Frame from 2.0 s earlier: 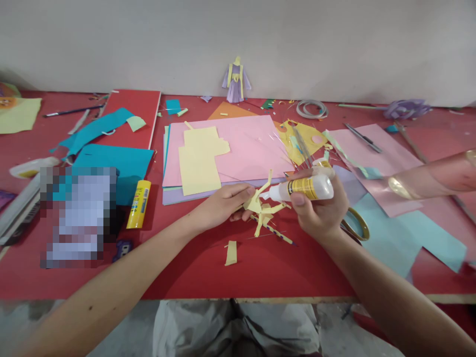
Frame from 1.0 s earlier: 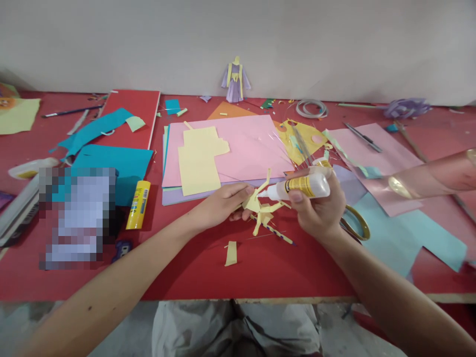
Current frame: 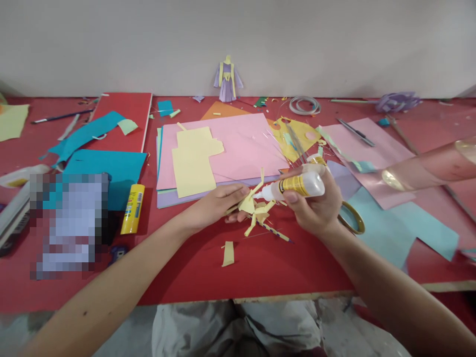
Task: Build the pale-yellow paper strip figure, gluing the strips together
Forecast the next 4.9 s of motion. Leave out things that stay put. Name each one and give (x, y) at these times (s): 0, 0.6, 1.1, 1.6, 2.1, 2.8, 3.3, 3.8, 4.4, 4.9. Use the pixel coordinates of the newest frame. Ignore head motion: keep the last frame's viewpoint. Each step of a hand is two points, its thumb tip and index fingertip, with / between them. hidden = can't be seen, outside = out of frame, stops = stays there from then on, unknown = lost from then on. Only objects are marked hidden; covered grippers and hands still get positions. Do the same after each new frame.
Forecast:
white glue bottle with yellow label: (295, 185) (309, 172) (292, 164) (274, 170) (256, 176) stops
pale-yellow paper strip figure: (253, 207) (253, 209) (253, 205) (253, 206) (254, 208) (252, 224) (257, 190) (253, 187) (250, 188) (249, 186)
left hand: (252, 190)/(247, 208) (253, 192)/(247, 213) (253, 192)/(248, 208) (256, 195)/(246, 207) (256, 199)/(248, 213) (256, 216)/(254, 225) (222, 161)/(258, 197) (254, 191)/(255, 198) (248, 187)/(244, 203) (249, 189)/(245, 199)
right hand: (281, 191)/(286, 181) (313, 165)/(305, 169) (288, 161)/(292, 168) (267, 179)/(269, 162) (271, 190)/(258, 184) (258, 218)/(255, 212) (266, 185)/(268, 191) (259, 191)/(261, 194) (258, 197)/(257, 198) (254, 197)/(257, 195)

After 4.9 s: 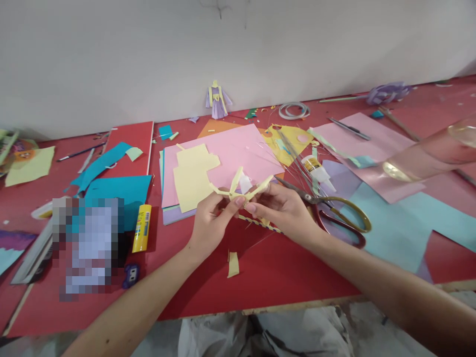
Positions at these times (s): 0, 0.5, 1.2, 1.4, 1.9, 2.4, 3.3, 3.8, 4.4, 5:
pale-yellow paper strip figure: (242, 196) (243, 197) (243, 195) (246, 195) (249, 209) (250, 213) (243, 195) (242, 196) (243, 194) (247, 203)
left hand: (242, 199)/(241, 209) (239, 196)/(240, 210) (242, 197)/(243, 201) (245, 202)/(247, 200) (234, 215)/(248, 218) (242, 217)/(246, 220) (246, 201)/(239, 196) (242, 197)/(240, 199) (241, 196)/(242, 196) (237, 197)/(246, 195)
right hand: (246, 206)/(250, 203) (249, 202)/(249, 202) (246, 205)/(245, 201) (246, 205)/(246, 205) (248, 212)/(250, 206) (249, 213)/(253, 212) (248, 202)/(257, 202) (247, 202)/(253, 204) (249, 201)/(256, 211) (254, 206)/(248, 208)

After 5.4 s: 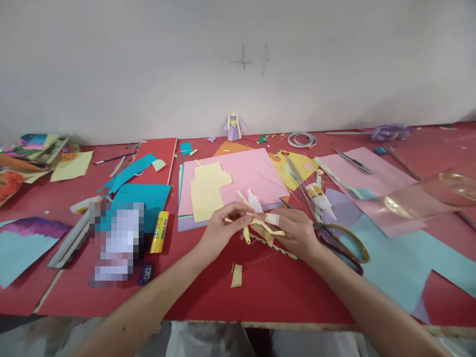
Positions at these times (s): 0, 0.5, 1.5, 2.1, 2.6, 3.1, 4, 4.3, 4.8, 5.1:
left hand: (252, 215)/(252, 212) (248, 214)/(250, 206) (254, 223)/(257, 212) (251, 219)/(253, 215) (254, 220)/(254, 215) (252, 222)/(257, 218) (248, 219)/(242, 220) (247, 220)/(242, 220) (244, 214)/(238, 214) (246, 214)/(240, 215)
right hand: (264, 222)/(251, 219) (273, 201)/(260, 211) (257, 218)/(258, 220) (255, 222)/(258, 228) (262, 205)/(265, 219) (260, 215)/(265, 226) (254, 235)/(254, 226) (255, 232)/(261, 230) (264, 217)/(268, 226) (274, 203)/(266, 198)

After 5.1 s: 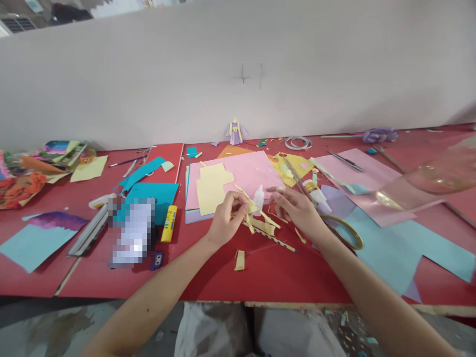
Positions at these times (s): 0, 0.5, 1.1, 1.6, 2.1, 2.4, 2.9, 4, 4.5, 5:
pale-yellow paper strip figure: (251, 208) (250, 224) (255, 213) (277, 188) (273, 191) (269, 192) (264, 198) (256, 203) stops
wide pale-yellow paper strip: (263, 227) (263, 227) (263, 227) (263, 227) (266, 213) (267, 219) (260, 207) (254, 205) (253, 201) (254, 201)
left hand: (248, 204)/(243, 205) (216, 231)/(216, 224) (207, 224)/(208, 217) (244, 231)/(245, 220) (275, 239)/(278, 228) (258, 209)/(259, 204) (255, 200)/(257, 197) (252, 200)/(250, 196) (250, 199)/(248, 193) (257, 201)/(255, 195)
right hand: (273, 194)/(267, 192) (255, 224)/(257, 228) (262, 212)/(263, 218) (286, 188)/(286, 199) (283, 189)/(281, 198) (277, 194)/(275, 202) (267, 203)/(263, 202) (264, 209)/(262, 208) stops

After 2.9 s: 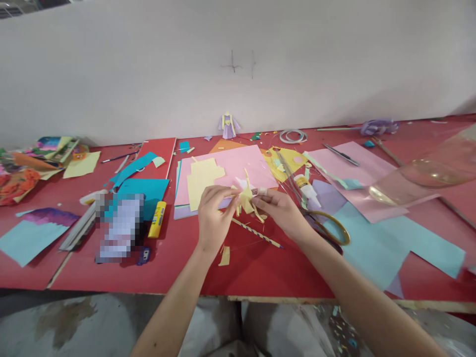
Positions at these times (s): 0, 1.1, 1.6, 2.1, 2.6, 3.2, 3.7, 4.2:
pale-yellow paper strip figure: (248, 194) (240, 199) (241, 197) (243, 199) (244, 199) stops
right hand: (250, 199)/(249, 197) (247, 205)/(247, 204) (249, 205)/(251, 206) (249, 203)/(249, 206) (248, 204)/(249, 207) (249, 205)/(249, 208) (250, 204)/(251, 207) (249, 207)/(249, 211)

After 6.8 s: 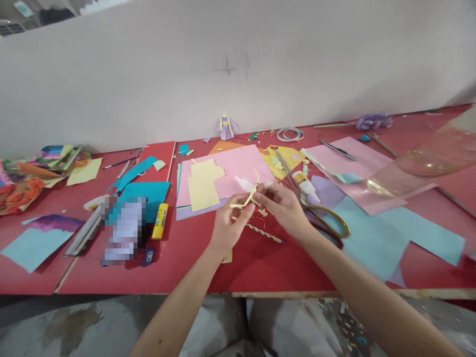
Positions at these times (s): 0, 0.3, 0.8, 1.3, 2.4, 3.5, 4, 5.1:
left hand: (252, 205)/(255, 196) (250, 201)/(251, 197) (246, 201)/(247, 197) (244, 195)/(242, 195) (244, 196)/(242, 198) (247, 198)/(245, 203) (254, 202)/(249, 202) (255, 203)/(251, 209)
right hand: (253, 195)/(256, 196) (251, 197)/(253, 198) (247, 204)/(258, 203) (249, 197)/(256, 201) (251, 200)/(249, 198) (254, 194)/(258, 196) stops

